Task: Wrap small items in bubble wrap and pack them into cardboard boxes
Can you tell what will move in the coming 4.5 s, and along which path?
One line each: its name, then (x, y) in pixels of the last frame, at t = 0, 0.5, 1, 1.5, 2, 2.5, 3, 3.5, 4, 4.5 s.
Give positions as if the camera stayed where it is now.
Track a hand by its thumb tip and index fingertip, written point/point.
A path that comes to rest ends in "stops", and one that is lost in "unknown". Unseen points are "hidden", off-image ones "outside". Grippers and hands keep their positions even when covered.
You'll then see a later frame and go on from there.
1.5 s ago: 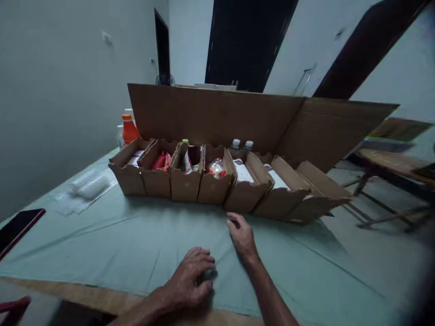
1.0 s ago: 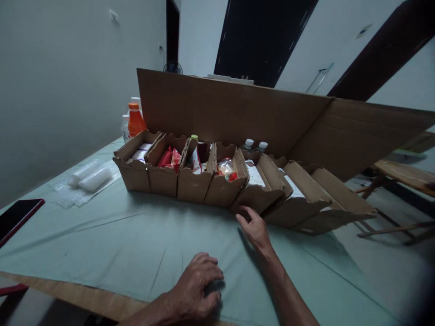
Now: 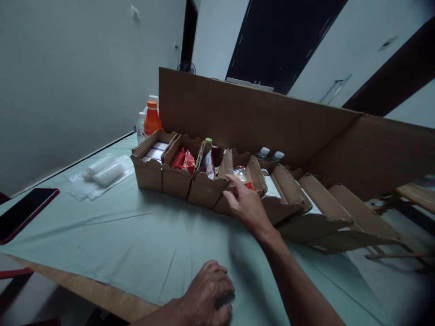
cardboard box with white and red pouch: (209, 178) (204, 188) (226, 283) (231, 285) (260, 247) (265, 243) (266, 238) (262, 233) (261, 234) (259, 237)
left hand: (228, 313)/(236, 298) (189, 255)/(195, 241) (160, 254)/(158, 231) (186, 291)/(182, 251) (214, 259)/(210, 231) (215, 260)/(214, 229) (211, 261)/(211, 230) (201, 302)/(203, 260) (191, 298)/(190, 267) (182, 294)/(179, 258)
right hand: (227, 191)/(224, 176) (216, 202)/(212, 201) outside outside (275, 284)/(274, 273) (272, 280)/(282, 269) (268, 276)/(270, 270) (271, 284)/(270, 267) stops

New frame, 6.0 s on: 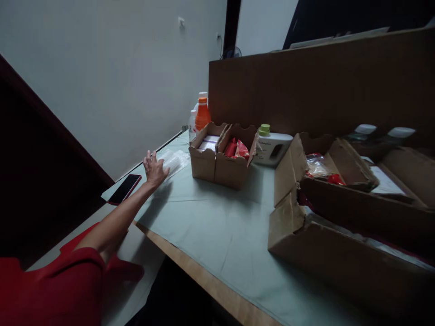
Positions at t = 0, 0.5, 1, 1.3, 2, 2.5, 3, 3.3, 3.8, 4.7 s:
bubble wrap strip: (171, 165) (181, 170) (240, 255) (255, 272) (258, 282) (271, 293) (292, 310) (306, 325) (296, 308) (293, 306)
left hand: (168, 169)/(167, 164) (176, 176)/(177, 178) (221, 233)/(218, 233) (237, 248)/(235, 251) (242, 270)/(233, 238) (227, 247)/(229, 237) (257, 296)/(273, 304) (217, 255)/(218, 251) (226, 238)/(236, 231) (250, 286)/(273, 295)

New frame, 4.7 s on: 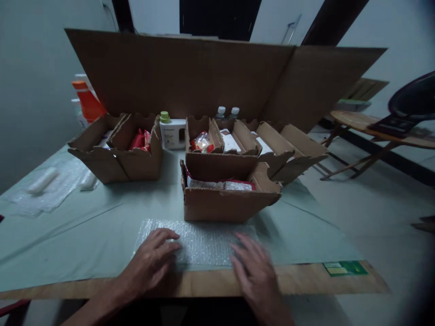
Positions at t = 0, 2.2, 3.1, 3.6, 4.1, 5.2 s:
bubble wrap strip: (200, 244) (147, 229) (150, 228) (151, 224) (152, 231) (149, 269)
left hand: (166, 255)/(182, 249) (129, 299)/(154, 269) (141, 261)/(152, 247) (143, 255)/(150, 239) (145, 251)/(150, 234) (162, 268)/(167, 259)
right hand: (234, 255)/(227, 245) (179, 275)/(169, 266) (166, 254)/(159, 253) (167, 250)/(160, 245) (165, 251)/(160, 242) (165, 263)/(168, 237)

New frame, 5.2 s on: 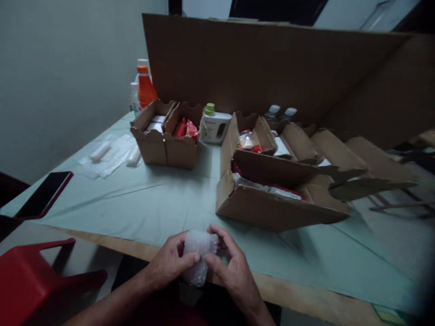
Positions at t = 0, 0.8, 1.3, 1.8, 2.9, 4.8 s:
cardboard box with white and red pouch: (279, 193) (285, 202) (281, 195) (283, 199) (247, 183) (218, 167)
bubble wrap strip: (198, 254) (325, 185) hidden hidden (227, 164) (227, 164)
left hand: (205, 256)/(206, 249) (263, 205)/(259, 201) (263, 202)/(258, 198) (262, 200)/(262, 193) (210, 201)/(198, 175) unknown
right hand: (205, 252)/(208, 229) (363, 189)/(366, 189) unknown

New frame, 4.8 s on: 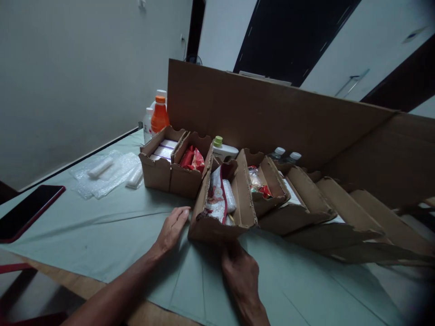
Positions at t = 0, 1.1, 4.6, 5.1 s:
cardboard box with white and red pouch: (221, 203) (221, 174) stops
cardboard box with red packets: (190, 168) (190, 168) hidden (270, 225)
right hand: (222, 240)/(221, 242) (201, 237)/(195, 233) unknown

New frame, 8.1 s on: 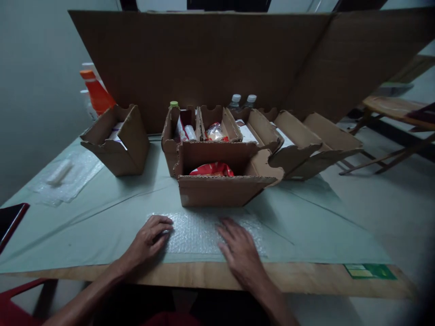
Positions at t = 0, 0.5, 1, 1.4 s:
bubble wrap strip: (203, 234) (199, 236) (176, 254) (129, 243)
left hand: (166, 231)/(174, 230) (154, 227)/(153, 214) (140, 199)/(146, 193) (142, 198)/(152, 186)
right hand: (221, 242)/(214, 228) (242, 227)/(241, 220) (202, 285)/(200, 246) (163, 278)/(169, 247)

